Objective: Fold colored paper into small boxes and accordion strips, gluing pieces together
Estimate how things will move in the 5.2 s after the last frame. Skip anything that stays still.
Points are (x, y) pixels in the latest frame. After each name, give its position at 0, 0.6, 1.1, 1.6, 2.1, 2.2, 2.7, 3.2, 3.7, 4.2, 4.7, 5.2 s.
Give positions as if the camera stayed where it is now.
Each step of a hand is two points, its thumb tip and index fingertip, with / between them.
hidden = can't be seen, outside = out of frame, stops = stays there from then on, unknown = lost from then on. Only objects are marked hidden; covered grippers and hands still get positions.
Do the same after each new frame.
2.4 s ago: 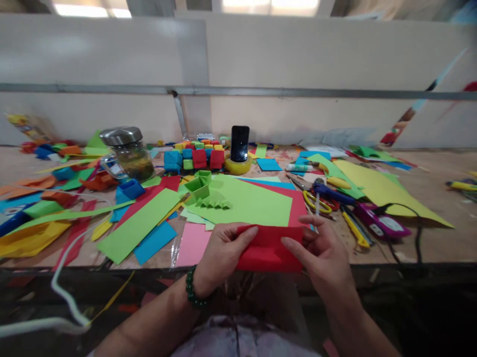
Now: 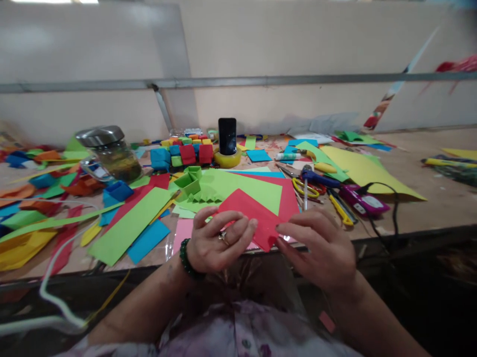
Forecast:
left hand: (243, 230)/(260, 231) (248, 238)/(267, 238) (249, 237)/(261, 237) (244, 234)/(258, 232) (248, 238)/(261, 234) (248, 238)/(261, 234) (244, 235)/(259, 231) (258, 227)/(252, 242) (250, 215)/(250, 239) (259, 222)/(253, 241) (256, 221)/(256, 236) (260, 225)/(256, 239)
right hand: (278, 233)/(276, 233) (282, 240)/(279, 247) (275, 238)/(270, 239) (276, 240)/(273, 238) (275, 243)/(272, 241) (274, 243)/(273, 241) (274, 243)/(268, 239) (277, 236)/(269, 234) (266, 233)/(269, 233) (264, 227)/(264, 230) stops

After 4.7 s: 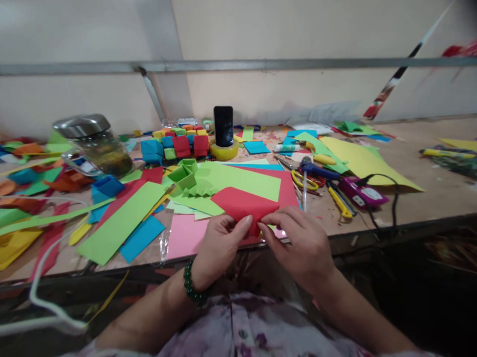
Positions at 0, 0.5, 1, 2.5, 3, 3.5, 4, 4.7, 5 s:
red paper sheet: (244, 208) (245, 211) (239, 211) (249, 245) (237, 255) (240, 220) (245, 219) (260, 225) (260, 226)
left hand: (256, 216)/(256, 232) (260, 220)/(256, 234) (260, 221)/(258, 235) (246, 217)/(240, 196) (231, 200)/(233, 198) (233, 203)/(241, 198) (239, 207)/(245, 201) (241, 209)/(232, 215) (240, 209)/(231, 217)
right hand: (264, 223)/(264, 224) (266, 221)/(264, 226) (265, 222)/(263, 225) (274, 212)/(269, 207) (273, 240)/(261, 240) (267, 218)/(272, 229) (268, 219)/(275, 219) (278, 212)/(285, 196) (277, 212)/(285, 198)

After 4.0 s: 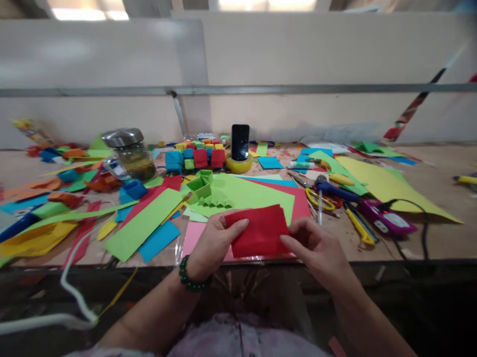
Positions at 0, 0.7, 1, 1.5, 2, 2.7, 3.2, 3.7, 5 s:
red paper sheet: (258, 232) (273, 240) (273, 241) (271, 240) (278, 224) (279, 226) (265, 221) (266, 226) (272, 224)
yellow utility knife: (359, 226) (359, 226) (359, 226) (359, 226) (359, 226) (359, 226) (359, 226) (359, 226) (376, 228)
left hand: (254, 220)/(259, 214) (255, 221)/(246, 227) (254, 222)/(245, 228) (252, 220)/(243, 228) (249, 212)/(248, 207) (290, 248)/(277, 246) (278, 256)/(273, 256) (264, 258)/(265, 249) (279, 236)/(266, 211)
right hand: (281, 235)/(288, 236) (291, 229)/(299, 214) (291, 229)/(298, 215) (287, 228)/(291, 218) (280, 209)/(284, 214) (275, 212)/(275, 214) (275, 238)/(274, 238) (283, 257)/(282, 253) (386, 244)/(392, 241)

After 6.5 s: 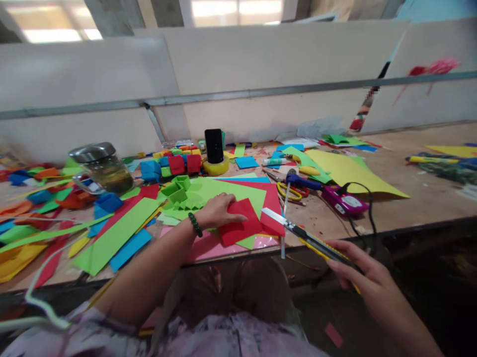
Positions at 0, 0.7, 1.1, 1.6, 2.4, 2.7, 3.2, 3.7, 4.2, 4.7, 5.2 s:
red paper sheet: (238, 222) (243, 234) (243, 233) (246, 237) (246, 237) (238, 233) stops
yellow utility knife: (307, 239) (301, 245) (301, 260) (298, 257) (296, 256) (288, 257) (278, 265) (273, 270) (274, 269) (266, 266) (255, 263)
left hand: (246, 218)/(235, 206) (249, 221)/(245, 218) (249, 222)/(245, 216) (255, 228)/(260, 214) (256, 229)/(260, 214) (244, 223)/(248, 208) unknown
right hand: (328, 257)/(323, 246) (321, 258)/(317, 254) (314, 266)/(308, 261) (311, 261)/(303, 255) (306, 255)/(298, 251) (298, 258)/(290, 254) (285, 265)/(282, 264) (282, 271)/(279, 269) (283, 270)/(281, 268) (274, 267)/(274, 265) (262, 263)/(263, 262)

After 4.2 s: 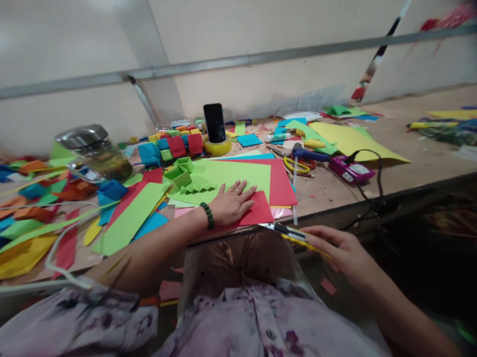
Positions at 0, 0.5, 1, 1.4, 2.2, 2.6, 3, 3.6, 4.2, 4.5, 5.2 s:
red paper sheet: (254, 209) (253, 209) (251, 208) (251, 208) (249, 196) (249, 197) (249, 197) (249, 200) (247, 194) (233, 187) (243, 194)
yellow utility knife: (294, 236) (285, 234) (275, 233) (262, 232) (304, 157) (268, 172) stops
right hand: (304, 235)/(298, 235) (295, 234)/(291, 233) (283, 231)/(280, 232) (273, 232)/(271, 233) (323, 180)/(315, 163) (280, 183)/(279, 176) (328, 171)/(328, 175) (303, 150)/(306, 144) (262, 200)/(258, 189) (256, 211)/(260, 200) (260, 200)/(247, 189)

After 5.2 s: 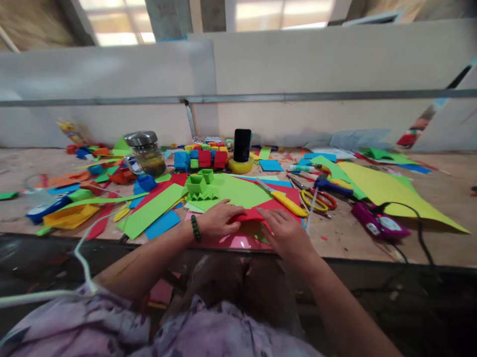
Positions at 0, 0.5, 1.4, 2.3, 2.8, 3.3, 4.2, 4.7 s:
red paper sheet: (250, 215) (243, 219) (242, 215) (254, 213) (252, 218) (251, 219) (248, 227) (248, 228)
left hand: (239, 226)/(248, 223) (231, 228)/(234, 230) (229, 213)/(227, 217) (241, 206)/(238, 218) (242, 207)/(240, 218) (238, 204)/(237, 215) (253, 246)/(251, 227) (255, 257)/(251, 227)
right hand: (265, 226)/(255, 211) (259, 224)/(260, 231) (249, 218)/(255, 205) (262, 212)/(266, 220) (266, 214)/(267, 228) (266, 215)/(266, 228) (259, 220)/(268, 235) (260, 222)/(268, 233)

